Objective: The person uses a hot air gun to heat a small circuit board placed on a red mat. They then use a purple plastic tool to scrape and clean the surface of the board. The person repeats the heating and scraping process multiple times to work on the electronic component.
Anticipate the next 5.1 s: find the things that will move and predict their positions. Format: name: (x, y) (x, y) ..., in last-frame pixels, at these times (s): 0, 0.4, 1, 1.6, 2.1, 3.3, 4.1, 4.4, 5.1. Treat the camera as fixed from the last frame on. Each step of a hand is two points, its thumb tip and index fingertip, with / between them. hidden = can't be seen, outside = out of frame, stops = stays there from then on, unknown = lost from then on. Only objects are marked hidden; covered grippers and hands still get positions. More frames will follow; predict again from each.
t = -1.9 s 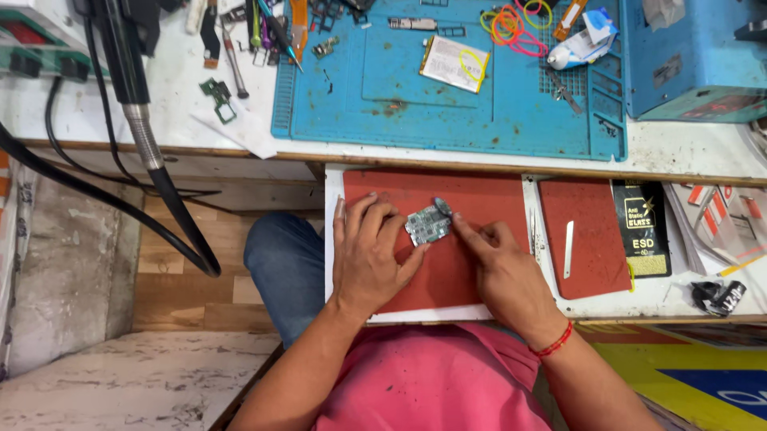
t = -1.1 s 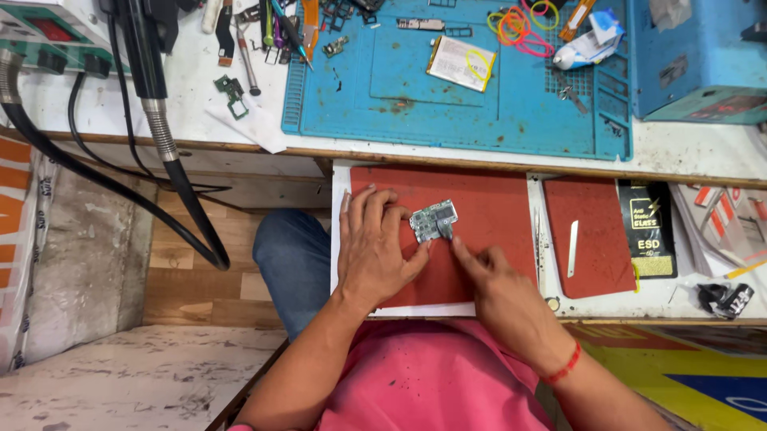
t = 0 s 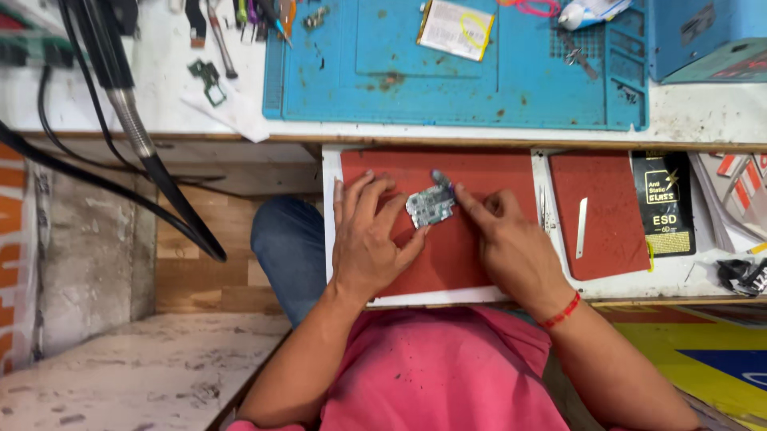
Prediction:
purple toothbrush-like cleaning brush: (454, 192) (435, 219) (444, 193) (425, 220) (446, 207) (436, 197) (449, 207) (430, 220) (437, 220)
right hand: (488, 240)/(452, 199) (480, 248)/(445, 215) (475, 238)/(442, 208) (470, 251)/(432, 213) (482, 244)/(449, 207) (474, 234)/(441, 197) (488, 251)/(450, 214) (485, 244)/(442, 210) (485, 252)/(447, 211)

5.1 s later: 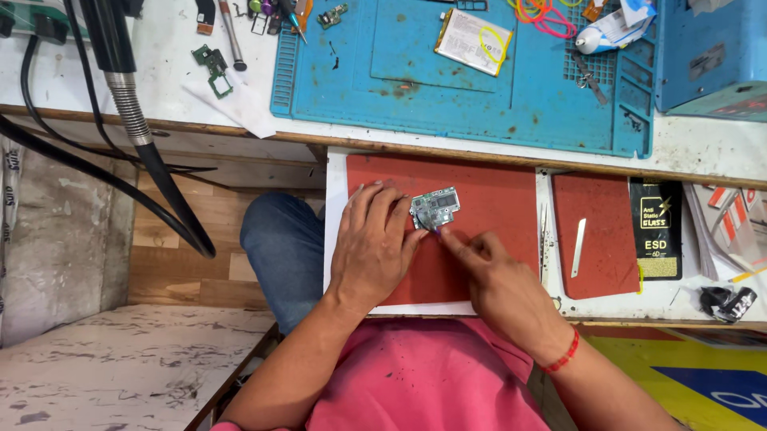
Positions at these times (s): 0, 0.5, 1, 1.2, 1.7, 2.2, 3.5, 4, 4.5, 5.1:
purple toothbrush-like cleaning brush: (440, 231) (444, 231) (445, 224) (432, 229) (436, 232) (440, 228) (457, 213) (532, 225) (539, 234) (551, 244)
black hot air gun with hose: (109, 32) (109, 32) (109, 32) (109, 32) (109, 32) (109, 32) (109, 32) (109, 32) (65, 7) (468, 286)
left hand: (421, 237)/(405, 200) (423, 234)/(407, 197) (424, 235)/(408, 201) (422, 236)/(407, 200) (425, 240)/(410, 205) (426, 241)/(413, 205) (427, 241)/(412, 205) (289, 171)/(236, 148) (128, 63)/(109, 47) (403, 344)/(384, 329)
right hand: (486, 267)/(451, 223) (482, 258)/(445, 217) (482, 253)/(451, 216) (485, 260)/(448, 223) (483, 262)/(449, 223) (481, 258)/(450, 219) (488, 259)/(454, 220) (531, 236)/(535, 220) (537, 242)/(555, 220) (452, 256)/(453, 237)

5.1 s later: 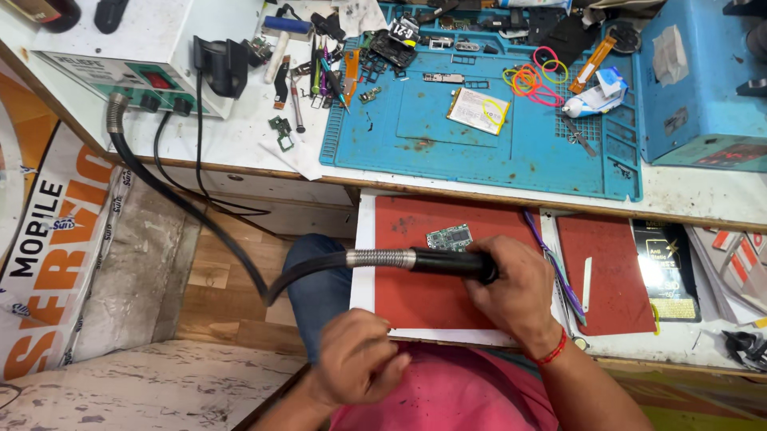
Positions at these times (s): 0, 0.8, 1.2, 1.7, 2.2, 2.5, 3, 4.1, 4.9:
black hot air gun with hose: (461, 263) (366, 270) (372, 266) (370, 263) (364, 257) (373, 260) (368, 256) (357, 255) (373, 260)
left hand: (418, 345)/(401, 330) (377, 266)/(379, 246) (382, 262)/(384, 249) (383, 261)/(383, 247) (382, 257)/(381, 245) (394, 266)/(394, 254) (384, 260)/(382, 246) (377, 257)/(377, 245) (387, 264)/(384, 248)
right hand: (464, 273)/(464, 253) (501, 284)/(520, 254) (480, 256)/(472, 222) (474, 251)/(465, 223) (471, 247)/(465, 221) (472, 249)/(463, 220) (469, 243)/(457, 214) stops

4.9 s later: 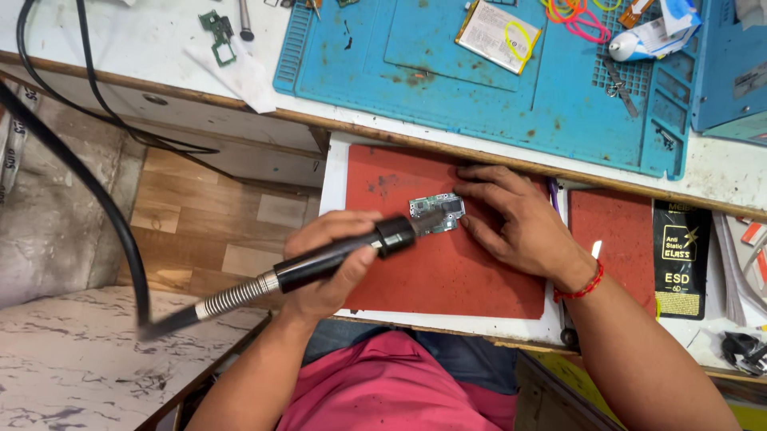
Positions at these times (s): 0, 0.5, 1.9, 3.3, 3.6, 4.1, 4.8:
black hot air gun with hose: (343, 255) (341, 257) (344, 256) (329, 243) (342, 255) stops

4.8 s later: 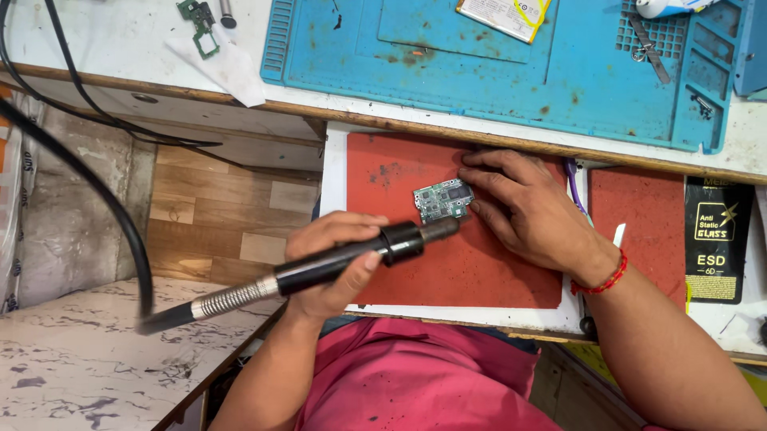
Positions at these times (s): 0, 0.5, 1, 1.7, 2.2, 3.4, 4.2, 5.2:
black hot air gun with hose: (348, 259) (350, 250) (332, 244) (331, 245) (332, 244) (349, 248) (338, 237) (334, 234)
left hand: (369, 250)/(367, 228) (381, 246)/(375, 222) (360, 234)/(357, 216) (363, 238)/(358, 218) (365, 237)/(359, 218) (370, 233)/(367, 217) (370, 236)/(363, 216) (366, 231)/(360, 213)

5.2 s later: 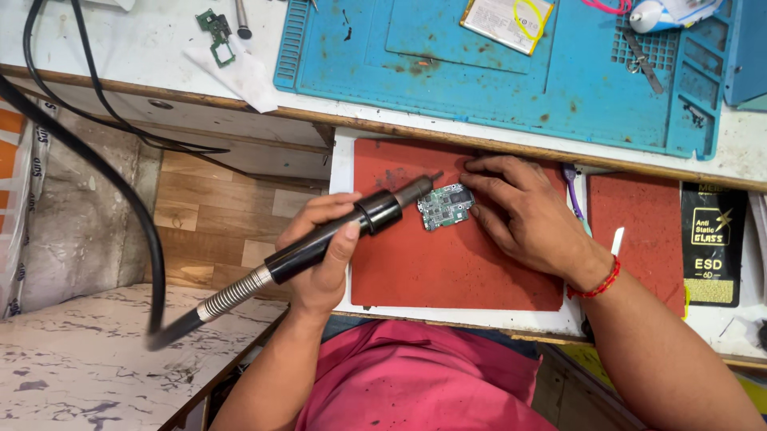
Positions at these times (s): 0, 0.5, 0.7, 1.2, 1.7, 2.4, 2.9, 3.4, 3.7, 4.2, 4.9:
black hot air gun with hose: (332, 237) (330, 238) (343, 251) (340, 250) (335, 252) (346, 261) (336, 259) (335, 270) (327, 258) (325, 247) (309, 253)
left hand: (363, 234)/(357, 216) (361, 235)/(356, 217) (367, 239)/(362, 221) (361, 238)/(358, 223) (359, 238)/(355, 225) (365, 244)/(362, 232) (354, 237)/(350, 224) (350, 248)/(349, 235) (345, 240)/(346, 230) (344, 229)/(340, 220) (324, 232)/(323, 225)

